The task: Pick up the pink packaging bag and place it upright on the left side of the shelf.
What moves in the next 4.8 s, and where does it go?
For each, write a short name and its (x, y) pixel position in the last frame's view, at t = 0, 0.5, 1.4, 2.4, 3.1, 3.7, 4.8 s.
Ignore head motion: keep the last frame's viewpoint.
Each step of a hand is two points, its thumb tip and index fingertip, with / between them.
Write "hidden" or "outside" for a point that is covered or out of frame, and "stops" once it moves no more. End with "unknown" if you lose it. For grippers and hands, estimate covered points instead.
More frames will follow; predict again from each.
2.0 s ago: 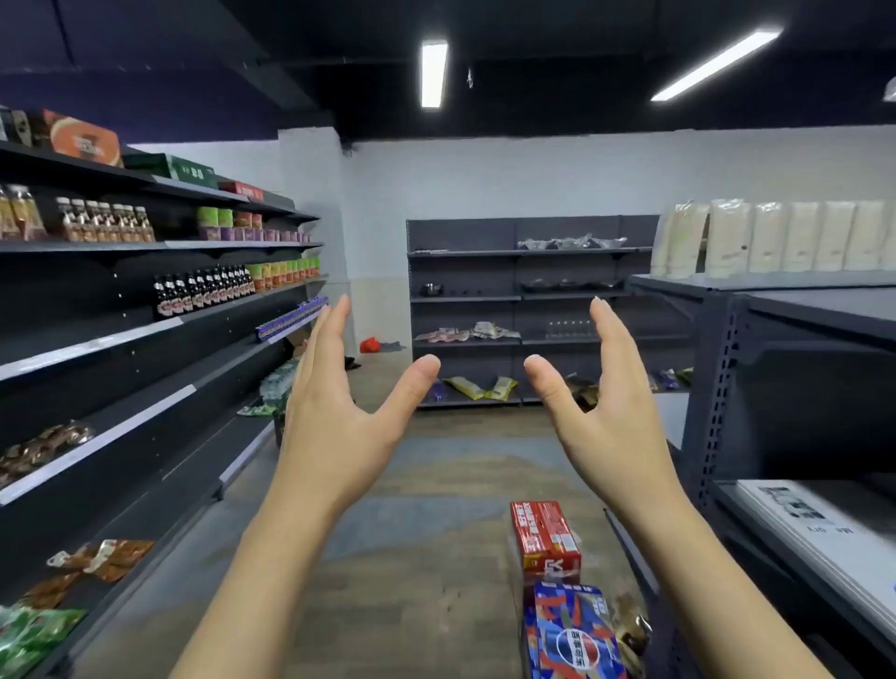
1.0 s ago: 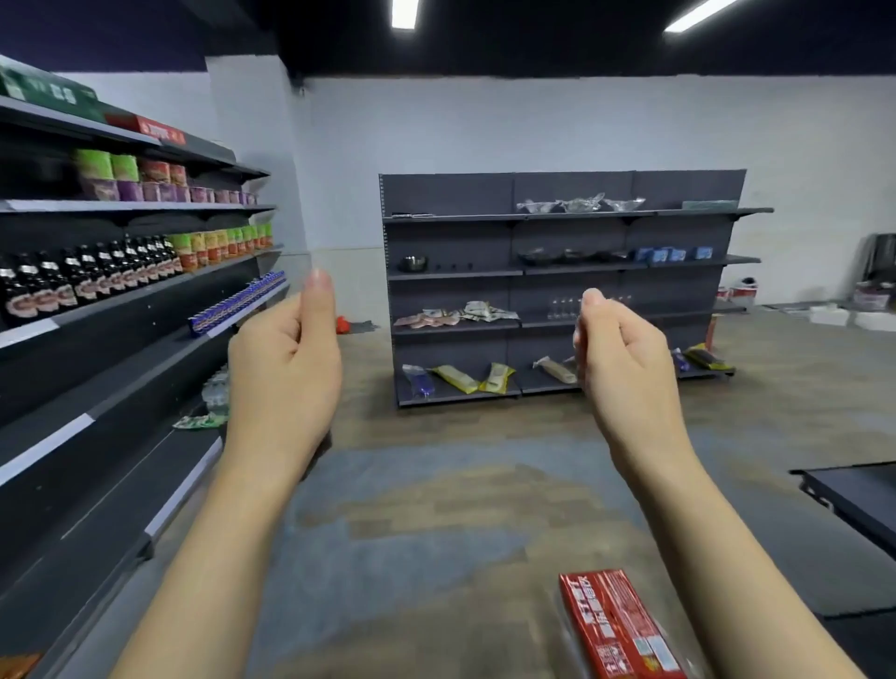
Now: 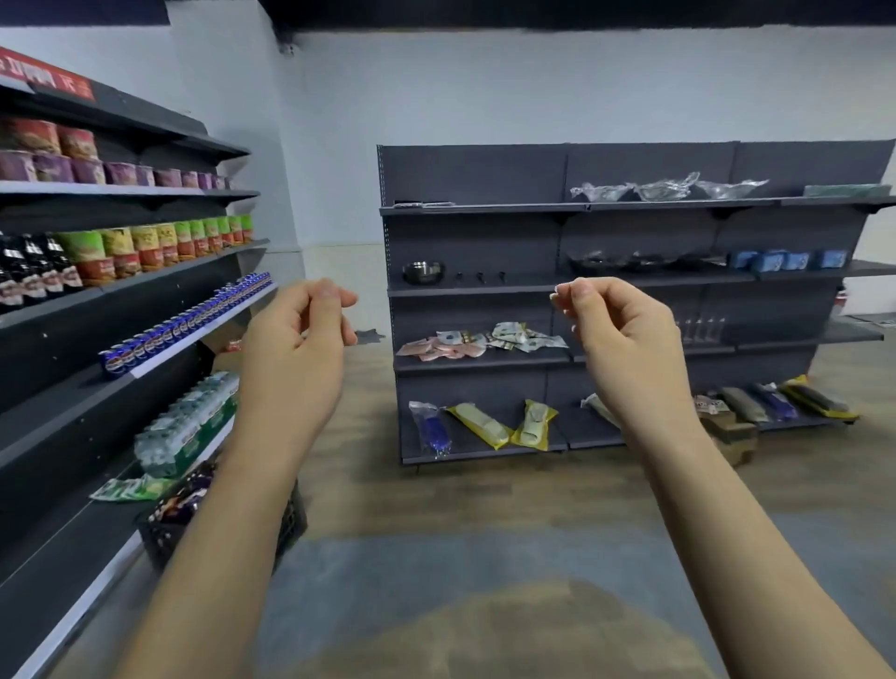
left hand: (325, 278)/(360, 296) (371, 198)/(387, 208) (418, 196)/(425, 201) (408, 198)/(412, 201) (414, 256)/(417, 259) (413, 321)/(415, 324) (411, 339)/(407, 342)
right hand: (579, 278)/(549, 290) (481, 212)/(468, 216) (466, 199)/(461, 202) (431, 201)/(429, 203) (429, 257)/(428, 260) (425, 319)/(424, 323) (416, 326)/(418, 327)

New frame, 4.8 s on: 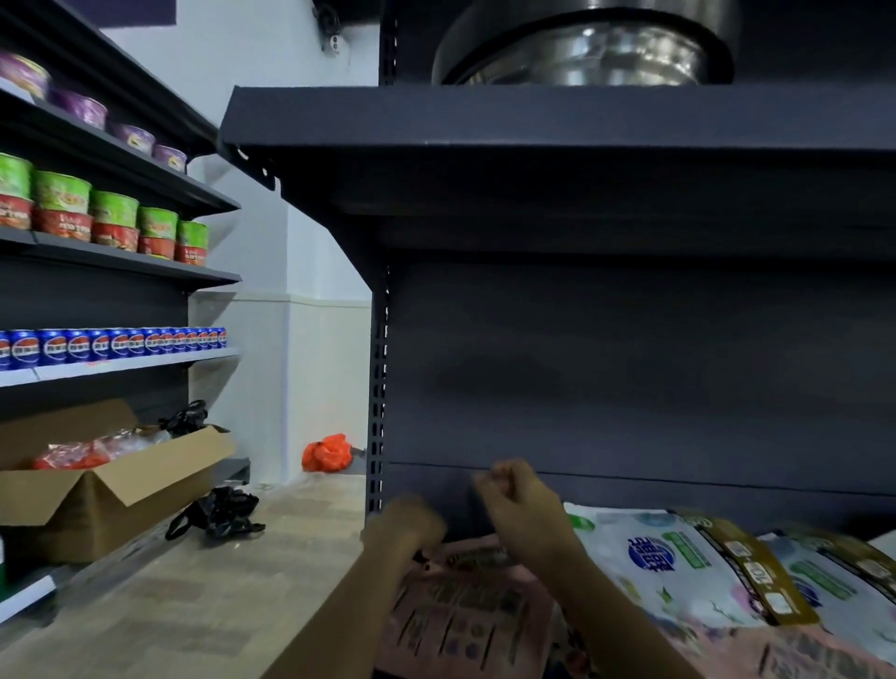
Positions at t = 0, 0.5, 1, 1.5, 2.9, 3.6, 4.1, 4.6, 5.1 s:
pink detergent pouch: (469, 554) (485, 530) (499, 447) (488, 423) (435, 483) (431, 500) (436, 656) stops
pink detergent pouch: (469, 623) (469, 623) (469, 623) (469, 623) (469, 623) (469, 623) outside (482, 609) (534, 580)
left hand: (445, 525)/(431, 531) (462, 486)/(456, 504) (488, 362)/(469, 351) (491, 450)/(495, 440) (407, 522)/(404, 540) (378, 554)/(375, 551) (355, 648)/(337, 665) (421, 522)/(469, 530) (510, 630)/(468, 581)
right hand: (479, 466)/(486, 471) (515, 492)/(520, 499) (468, 509)/(534, 437) (473, 476)/(487, 447) (456, 536)/(473, 518) (484, 525)/(501, 508) (484, 595)/(489, 607) (478, 641)/(498, 606) (548, 578)/(532, 553)

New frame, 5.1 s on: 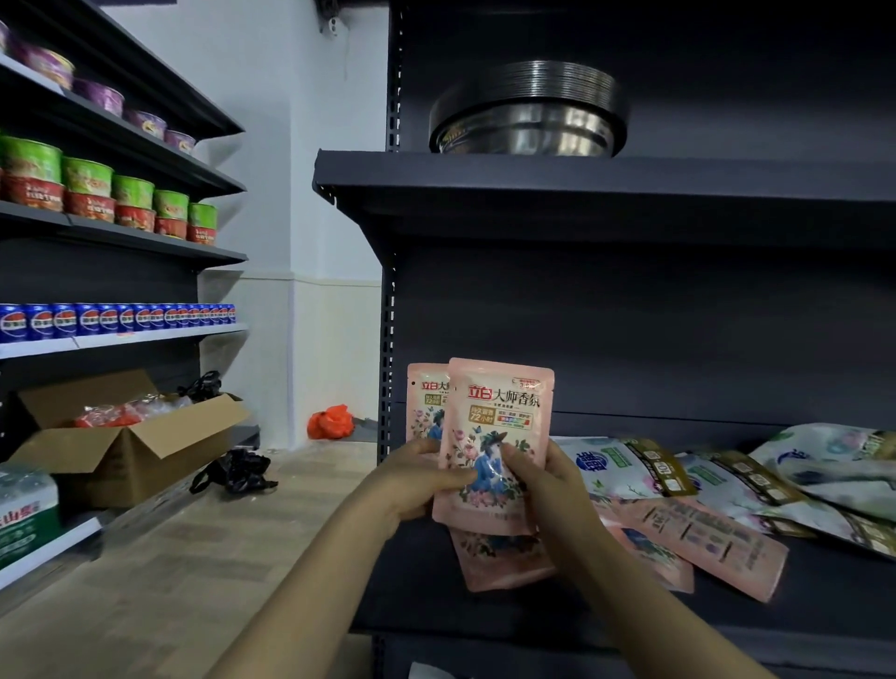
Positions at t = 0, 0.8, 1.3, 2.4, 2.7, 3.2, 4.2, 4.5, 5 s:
pink detergent pouch: (493, 445) (432, 403) (440, 417) (443, 425) (442, 424) (442, 376) stops
pink detergent pouch: (501, 557) (501, 557) (501, 557) (501, 557) (501, 557) (509, 540) (536, 492) (542, 432) (471, 403)
left hand: (478, 475)/(453, 456) (439, 435)/(431, 416) (426, 440)/(415, 424) (413, 465)/(413, 455) (411, 456)/(405, 442) (477, 505)/(462, 503) (480, 446)/(481, 423) (479, 390)/(474, 370) (469, 462)/(466, 431)
right hand: (502, 446)/(494, 435) (433, 456)/(452, 422) (452, 460)/(466, 439) (446, 470)/(466, 450) (448, 465)/(468, 448) (503, 446)/(505, 427) (523, 474)/(536, 456) (519, 455)/(509, 431) (491, 411)/(463, 422)

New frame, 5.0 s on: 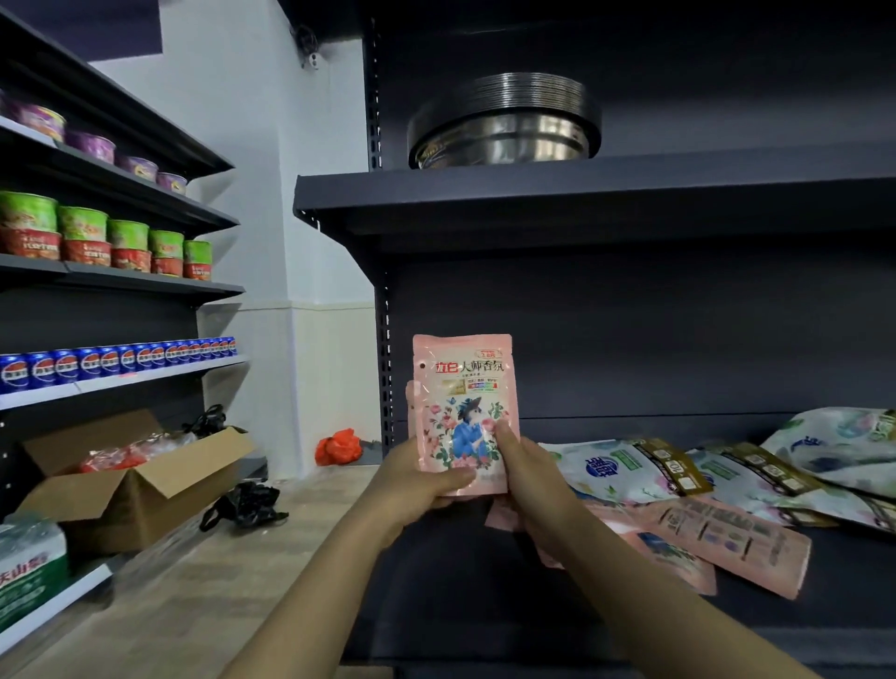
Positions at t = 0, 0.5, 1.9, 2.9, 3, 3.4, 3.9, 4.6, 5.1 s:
pink detergent pouch: (465, 414) (437, 444) (445, 451) (464, 447) (464, 447) (464, 447) (464, 447) hidden hidden
pink detergent pouch: (583, 503) (583, 503) (583, 503) (587, 496) (590, 487) (550, 442) (498, 435) (452, 470) (449, 471)
left hand: (473, 476)/(469, 444) (443, 491)/(416, 474) (437, 501)/(421, 467) (574, 509)/(571, 494) (562, 495)/(575, 477) (510, 479)/(513, 443) (490, 483)/(471, 449) (445, 499)/(427, 458) (432, 505)/(421, 466)
right hand: (492, 422)/(464, 435) (453, 480)/(456, 470) (472, 490)/(478, 475) (658, 526)/(634, 487) (663, 521)/(645, 483) (552, 490)/(584, 468) (493, 480)/(494, 463) (475, 514)/(478, 500) (478, 512)/(478, 502)

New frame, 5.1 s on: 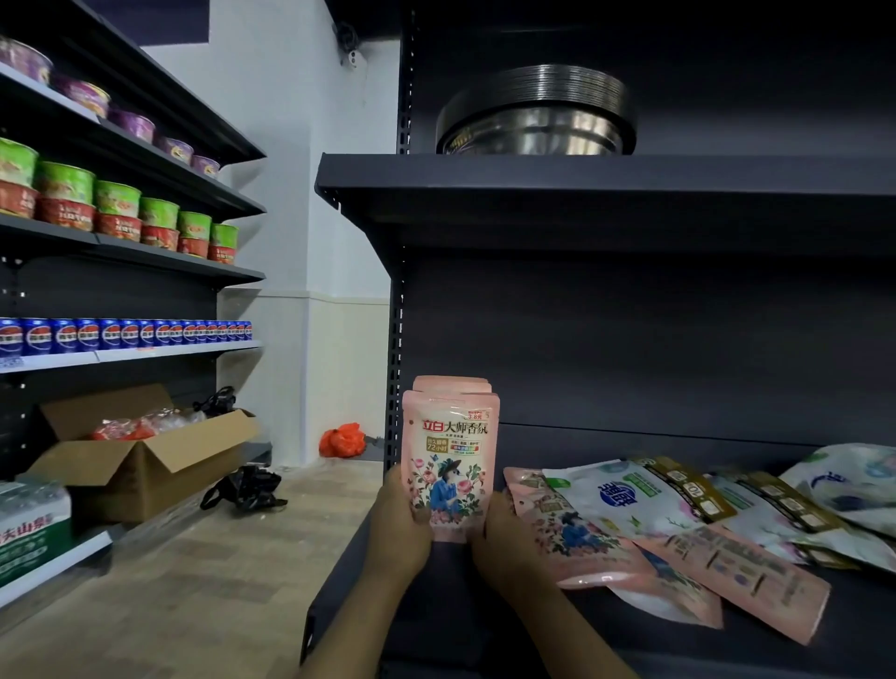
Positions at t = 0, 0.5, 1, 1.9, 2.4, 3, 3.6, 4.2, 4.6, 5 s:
pink detergent pouch: (449, 466) (450, 466) (446, 408) stops
pink detergent pouch: (574, 532) (574, 532) (577, 530) (583, 418) (492, 462) (443, 493) (449, 486) (439, 484) stops
white and gold detergent pouch: (637, 496) (637, 496) (637, 496) (637, 496) (637, 496) (637, 496) (637, 496) (637, 496) (661, 504) (660, 493)
left hand: (430, 503)/(422, 462) (419, 472)/(408, 441) (561, 529)/(552, 509) (561, 472)/(574, 450) (470, 509)/(476, 488) (417, 534)/(425, 518) (406, 523)/(420, 507) (543, 364)/(537, 351) (580, 469)/(554, 451) (558, 502)/(529, 482)
right hand: (476, 515)/(477, 505) (491, 519)/(510, 469) (637, 534)/(627, 504) (592, 485)/(590, 462) (492, 517)/(505, 485) (454, 543)/(473, 506) (460, 544)/(477, 502) (626, 465)/(611, 428) (652, 485)/(632, 468) (584, 471)/(568, 450)

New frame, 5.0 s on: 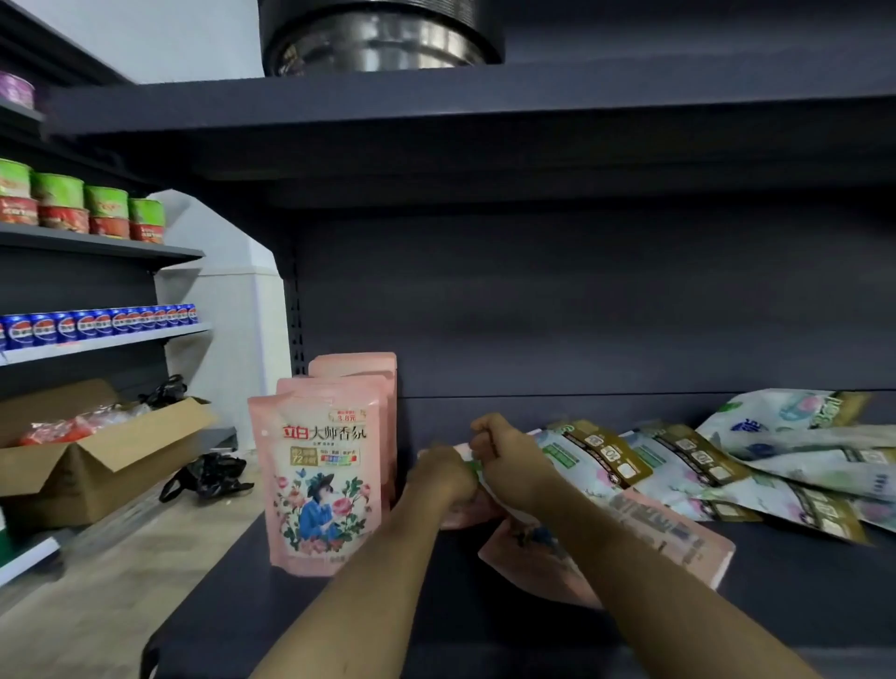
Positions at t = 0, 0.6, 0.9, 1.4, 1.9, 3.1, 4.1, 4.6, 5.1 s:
pink detergent pouch: (469, 493) (475, 459) (488, 400) (528, 365) (480, 386) (489, 398) (559, 410) (559, 410) hidden
pink detergent pouch: hidden hidden (497, 486) (497, 486) (497, 486) (497, 486) (506, 483) (540, 366) (565, 367)
white and gold detergent pouch: (567, 462) (658, 480) stops
left hand: (467, 480)/(442, 459) (467, 457)/(432, 438) (485, 398)/(464, 386) (511, 359)/(494, 352) (464, 408)/(418, 368) (458, 454)/(430, 438) (490, 461)/(471, 463) (474, 349)/(479, 337) (485, 368)/(468, 341)
right hand: (486, 447)/(475, 424) (511, 448)/(508, 433) (514, 405)/(528, 421) (525, 430)/(529, 411) (502, 424)/(495, 409) (506, 442)/(504, 440) (548, 408)/(549, 410) (560, 458)/(553, 454) (516, 407)/(505, 391)

